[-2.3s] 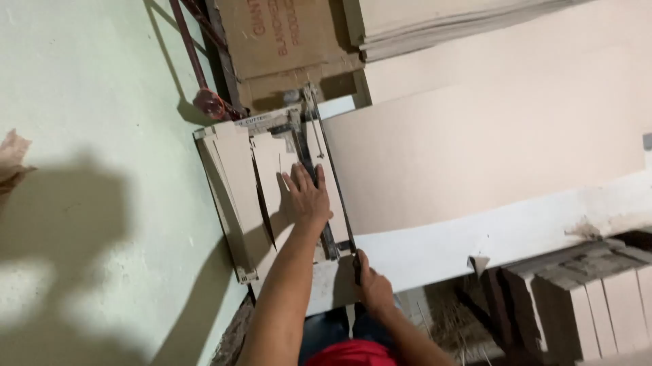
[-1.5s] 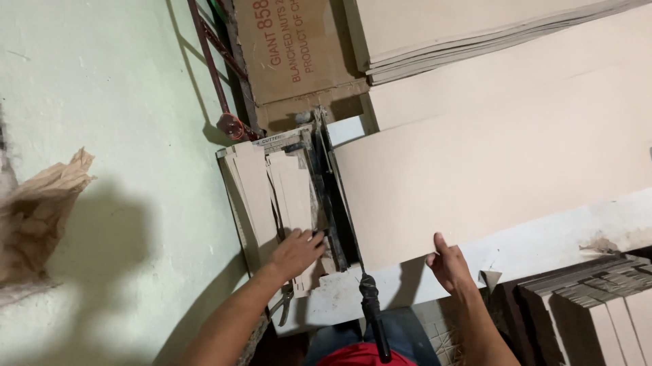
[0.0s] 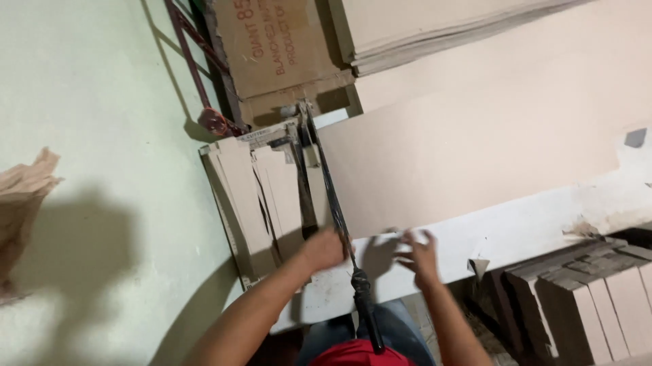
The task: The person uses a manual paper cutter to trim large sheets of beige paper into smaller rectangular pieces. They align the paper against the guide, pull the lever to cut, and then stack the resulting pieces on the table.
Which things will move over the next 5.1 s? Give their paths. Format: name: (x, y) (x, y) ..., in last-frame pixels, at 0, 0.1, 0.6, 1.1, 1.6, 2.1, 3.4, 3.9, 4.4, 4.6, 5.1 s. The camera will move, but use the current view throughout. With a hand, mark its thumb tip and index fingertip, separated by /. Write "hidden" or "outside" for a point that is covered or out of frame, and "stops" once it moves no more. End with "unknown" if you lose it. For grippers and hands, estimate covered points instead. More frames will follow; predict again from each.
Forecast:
large beige paper sheet: (469, 150) (469, 150) (452, 157) (445, 151) (457, 151) (457, 151) (448, 153) (452, 150) (452, 150) (456, 163) (435, 156)
paper cutter lever with black handle: (349, 249) (349, 249) (349, 249) (348, 234) (345, 224) (352, 245) (346, 229) (347, 218) (352, 248) stops
narrow beige paper strip: (319, 198) (301, 201) (265, 200) (265, 200) (265, 200) (265, 200) (265, 200) (265, 200) (265, 200) hidden hidden
narrow beige paper strip: hidden hidden hidden hidden (323, 191) (323, 194) (280, 201) (280, 201) (280, 201) hidden hidden
narrow beige paper strip: hidden hidden hidden hidden hidden hidden hidden (326, 184) (317, 205) (284, 203) (279, 201)
left hand: (337, 245)/(332, 255) (322, 259)/(322, 263) (334, 231)/(321, 192) (330, 234)/(314, 194) (333, 232)/(321, 184) (346, 237)/(342, 240) (327, 232)/(321, 187) (337, 234)/(322, 187) (335, 268)/(333, 272) (309, 266)/(314, 265) (333, 227)/(314, 200)
right hand: (407, 229)/(415, 231) (424, 213)/(430, 224) (403, 227)/(401, 232) (344, 301)/(359, 259) (360, 282)/(362, 257) (393, 245)/(398, 245) (358, 297)/(364, 261) (360, 294)/(365, 258) (420, 219)/(431, 228) (429, 228)/(434, 238) (389, 229)/(390, 238)

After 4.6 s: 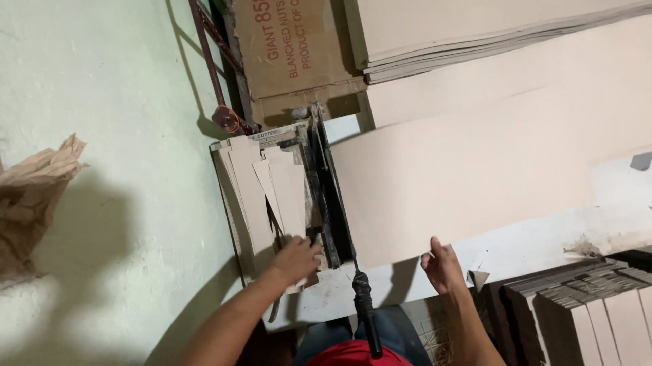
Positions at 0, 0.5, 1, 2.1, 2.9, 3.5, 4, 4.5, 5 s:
large beige paper sheet: (461, 175) (441, 166) (446, 162) (435, 172) (440, 165) (440, 165) (423, 175) (429, 167) (430, 171)
paper cutter lever with black handle: (352, 252) (352, 252) (349, 222) (354, 251) (350, 225) (354, 251) (354, 251) (353, 237) (350, 229)
narrow beige paper strip: hidden hidden hidden hidden (332, 188) (328, 195) (288, 195) hidden hidden
left hand: (310, 267)/(315, 266) (336, 230)/(319, 203) (334, 232)/(327, 186) (334, 230)/(325, 203) (338, 233)/(327, 186) (340, 253)/(341, 257) (327, 238)/(328, 213) (337, 235)/(319, 211) (339, 234)/(329, 188)
right hand: (430, 237)/(435, 247) (391, 236)/(391, 245) (368, 293)/(364, 261) (415, 235)/(415, 238) (359, 292)/(366, 261) (407, 246)/(410, 245) (406, 237)/(405, 243) (353, 290)/(369, 257) (359, 298)/(366, 264)

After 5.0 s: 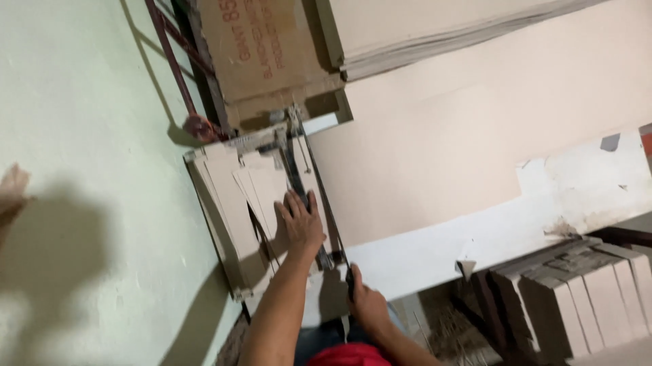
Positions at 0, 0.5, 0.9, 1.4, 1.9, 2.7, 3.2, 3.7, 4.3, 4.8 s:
large beige paper sheet: (413, 168) (413, 168) (413, 168) (479, 232) (559, 309) (488, 146) (477, 160) (425, 207) (407, 173) (406, 167)
paper cutter lever with black handle: (336, 230) (340, 249) (340, 256) stops
narrow beige paper strip: (313, 193) (314, 196) (272, 219) (277, 233) (277, 233) (277, 233) (277, 233) (277, 233) hidden hidden
left hand: (325, 237)/(311, 191) (328, 242)/(330, 223) (298, 277)/(305, 274) (318, 308)/(319, 300) (283, 339)/(282, 332) (391, 264)/(393, 247) outside/(284, 360) (311, 344)/(310, 327) (327, 235)/(313, 202) (325, 237)/(306, 200)
right hand: (349, 299)/(354, 265) (346, 315)/(360, 269) (438, 223)/(449, 231) unknown

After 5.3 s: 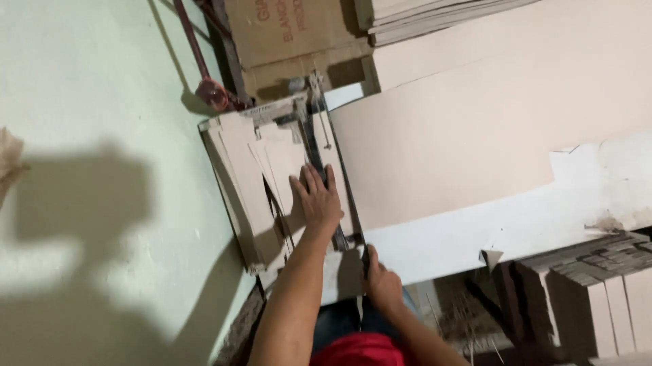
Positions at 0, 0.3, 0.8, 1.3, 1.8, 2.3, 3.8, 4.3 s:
paper cutter lever with black handle: (354, 206) (359, 237) (356, 237) (356, 237) (355, 211) (357, 241) (355, 203) (358, 235)
narrow beige paper strip: (334, 171) (337, 176) (286, 192) (282, 187) hidden hidden hidden hidden
left hand: (341, 212)/(329, 163) (344, 214)/(344, 177) (302, 244)/(308, 241) (348, 221)/(328, 178) (346, 219)/(331, 170) (353, 236)/(347, 245) (344, 218)/(330, 170) (355, 228)/(351, 236)
right hand: (362, 272)/(370, 245) (357, 290)/(375, 249) (438, 203)/(437, 214) (409, 207)/(405, 224) (369, 284)/(374, 248) (403, 246)/(411, 238) (371, 278)/(374, 247) (387, 260)/(382, 252)

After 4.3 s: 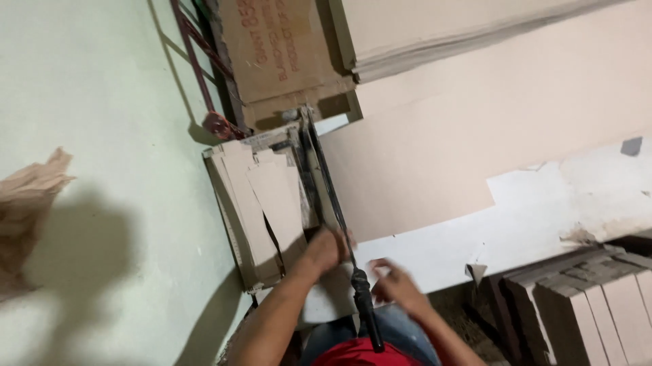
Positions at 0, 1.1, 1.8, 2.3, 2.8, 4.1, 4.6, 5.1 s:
large beige paper sheet: (405, 170) (395, 168) (396, 165) (396, 165) (389, 170) (389, 171) (382, 180) (379, 171)
paper cutter lever with black handle: (349, 249) (351, 245) (346, 223) (351, 247) stops
narrow beige paper strip: hidden hidden (325, 183) (300, 204) (275, 200) hidden hidden hidden
narrow beige paper strip: hidden hidden hidden hidden hidden (320, 202) (282, 195) hidden
left hand: (346, 243)/(343, 250) (332, 235)/(311, 218) (333, 228)/(323, 186) (321, 269)/(318, 272) (332, 229)/(323, 197) (334, 251)/(331, 259) (326, 233)/(324, 208) (336, 227)/(317, 191)
right hand: (374, 266)/(370, 261) (353, 282)/(367, 253) (355, 295)/(364, 261) (413, 219)/(420, 225) (394, 225)/(394, 234) (409, 233)/(414, 236) (403, 232)/(404, 238) (393, 229)/(390, 242)

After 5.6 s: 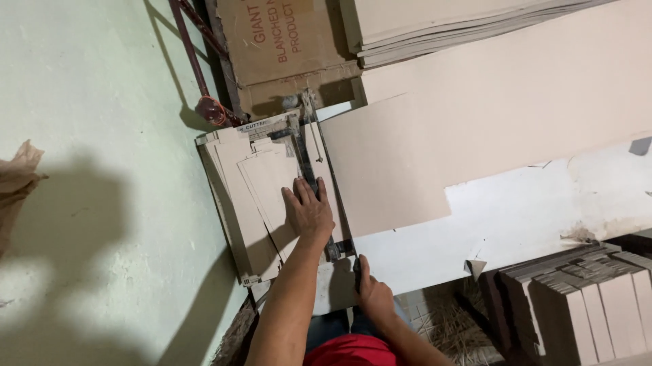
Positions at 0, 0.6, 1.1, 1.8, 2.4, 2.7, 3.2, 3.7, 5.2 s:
large beige paper sheet: (383, 166) (383, 166) (383, 166) (387, 170) (368, 178) (370, 180) (371, 173) (361, 193) (367, 178)
paper cutter lever with black handle: (346, 219) (348, 221) (347, 248) (347, 248) (347, 248) (342, 234) (346, 248) stops
narrow beige paper strip: (326, 181) (327, 184) (323, 189) (278, 199) (275, 195) (275, 195) hidden hidden hidden
narrow beige paper strip: hidden hidden hidden hidden hidden hidden (321, 185) (280, 200) (276, 195)
left hand: (331, 227)/(320, 178) (332, 225)/(321, 177) (347, 241)/(344, 247) (305, 248)/(309, 239) (329, 232)/(314, 198) (332, 236)/(317, 191) (340, 236)/(336, 235) (297, 243)/(309, 230) (321, 262)/(322, 266)
right hand: (355, 290)/(363, 256) (357, 289)/(364, 257) (369, 262)/(361, 261) (409, 220)/(411, 231) (371, 238)/(370, 251) (344, 301)/(356, 265) (376, 271)/(376, 260) (391, 242)/(390, 250) (385, 240)/(398, 234)

